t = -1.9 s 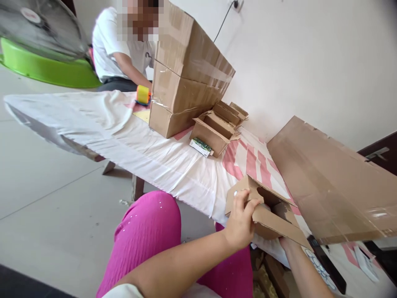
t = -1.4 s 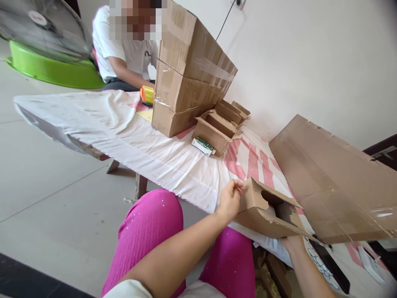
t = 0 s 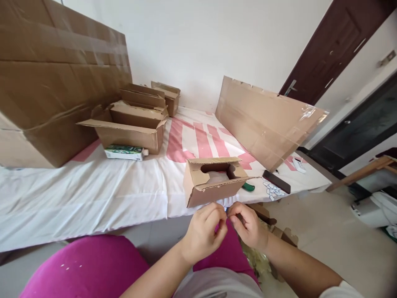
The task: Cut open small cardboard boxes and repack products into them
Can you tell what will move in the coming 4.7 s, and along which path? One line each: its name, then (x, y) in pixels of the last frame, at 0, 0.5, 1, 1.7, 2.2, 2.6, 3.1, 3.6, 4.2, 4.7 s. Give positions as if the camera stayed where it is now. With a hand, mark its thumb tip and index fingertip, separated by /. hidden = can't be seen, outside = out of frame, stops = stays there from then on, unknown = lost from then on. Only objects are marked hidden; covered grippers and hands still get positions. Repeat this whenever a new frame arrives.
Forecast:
bunch of small blue-edged white stickers: (226, 212) (228, 208) (229, 208) (229, 208) (228, 207) (227, 208) (233, 217) (228, 218) stops
left hand: (221, 219)/(227, 224) (224, 216)/(229, 219) (226, 216)/(230, 221) (228, 219)/(232, 221) (227, 219)/(232, 221) (227, 220)/(231, 222) (234, 218)/(232, 212) (232, 216)/(230, 214) (230, 216)/(228, 216) (229, 218)/(227, 217)
right hand: (233, 218)/(230, 220) (242, 206)/(243, 210) (273, 195)/(274, 201) (275, 185)/(275, 186) (272, 186)/(273, 188) (268, 186)/(270, 188) (234, 213)/(235, 213) (228, 221)/(221, 215) (283, 187)/(280, 189) (279, 186)/(278, 186)

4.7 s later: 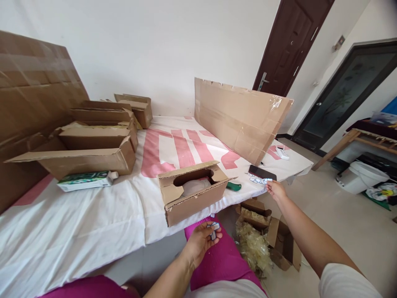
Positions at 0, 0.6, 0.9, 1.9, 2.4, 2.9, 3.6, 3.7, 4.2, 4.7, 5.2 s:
left hand: (217, 226)/(216, 225) (216, 227)/(215, 225) (217, 227)/(216, 226) (216, 228)/(214, 227) (216, 228)/(214, 228) (217, 227)/(214, 228) (217, 228)/(215, 227) (216, 227)/(214, 227) (211, 218)/(216, 223) (211, 222)/(216, 225) (210, 223)/(214, 224)
right hand: (266, 178)/(265, 179) (260, 175)/(261, 176) (256, 174)/(257, 175) (252, 171)/(253, 171) (253, 174)/(255, 174) (250, 171)/(251, 171) (241, 172)/(242, 172) (241, 172)/(242, 172) (240, 181)/(242, 178) (218, 230)/(212, 228) (248, 187)/(246, 184)

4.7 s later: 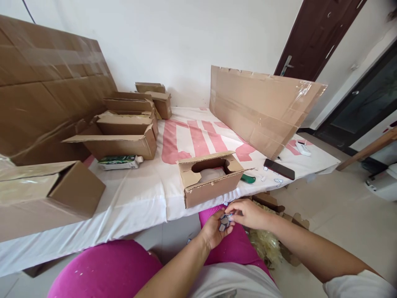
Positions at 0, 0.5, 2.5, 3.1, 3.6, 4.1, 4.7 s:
small cardboard box with notched flaps: (211, 180) (211, 180) (211, 180) (211, 180) (217, 186) (208, 179) (210, 176)
left hand: (224, 209)/(229, 213) (224, 210)/(227, 212) outside (91, 143)/(88, 141) (205, 187)/(198, 171) (187, 178)/(179, 161) (191, 189)/(178, 164)
right hand: (231, 218)/(225, 215) (263, 180)/(261, 178) unknown

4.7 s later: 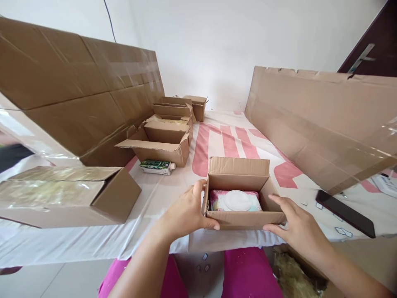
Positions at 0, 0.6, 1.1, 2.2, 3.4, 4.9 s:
small cardboard box with notched flaps: (241, 201) (245, 199) (246, 198) (176, 175) (176, 175) (164, 167)
pack of wet wipes: (236, 201) (232, 200) (231, 197) (254, 213) (246, 168) (184, 208)
left hand: (221, 228)/(209, 185) (216, 238)/(215, 180) (218, 230)/(216, 182) (238, 233)/(245, 218) (239, 175)/(234, 168) (165, 187)/(144, 185)
right hand: (266, 221)/(268, 195) (249, 209)/(235, 190) (242, 205)/(237, 192) (264, 217)/(267, 197) (257, 162)/(257, 170) (188, 188)/(192, 177)

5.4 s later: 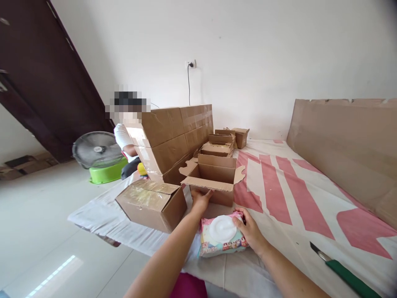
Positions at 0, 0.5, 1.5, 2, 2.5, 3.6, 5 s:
pack of wet wipes: (222, 234) (220, 234) (212, 192) (205, 191) stops
small cardboard box with yellowish tape: (152, 204) (152, 204) (152, 204) (166, 217) (266, 264) (279, 271) (287, 271)
green utility knife: (344, 272) (344, 272) (344, 272) (344, 272) hidden (246, 232) (316, 266)
right hand: (233, 217)/(234, 210) (234, 216)/(234, 211) (241, 210)/(240, 212) (238, 212)/(238, 216) unknown

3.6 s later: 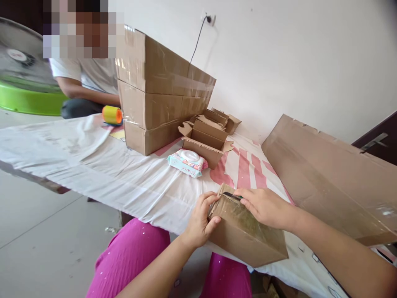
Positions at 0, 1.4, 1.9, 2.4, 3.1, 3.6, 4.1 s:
green utility knife: (236, 197) (276, 224) (319, 252) hidden hidden hidden hidden
left hand: (218, 218)/(219, 198) (220, 218)/(225, 208) (221, 218)/(225, 205) (221, 221)/(226, 204) (209, 206)/(209, 203) (218, 212)/(219, 201) (221, 213)/(217, 206)
right hand: (243, 200)/(232, 193) (275, 223)/(256, 215) (304, 230)/(291, 220) (288, 227)/(281, 226) (286, 248)/(294, 250) (283, 268)/(280, 260) (273, 254)/(276, 234)

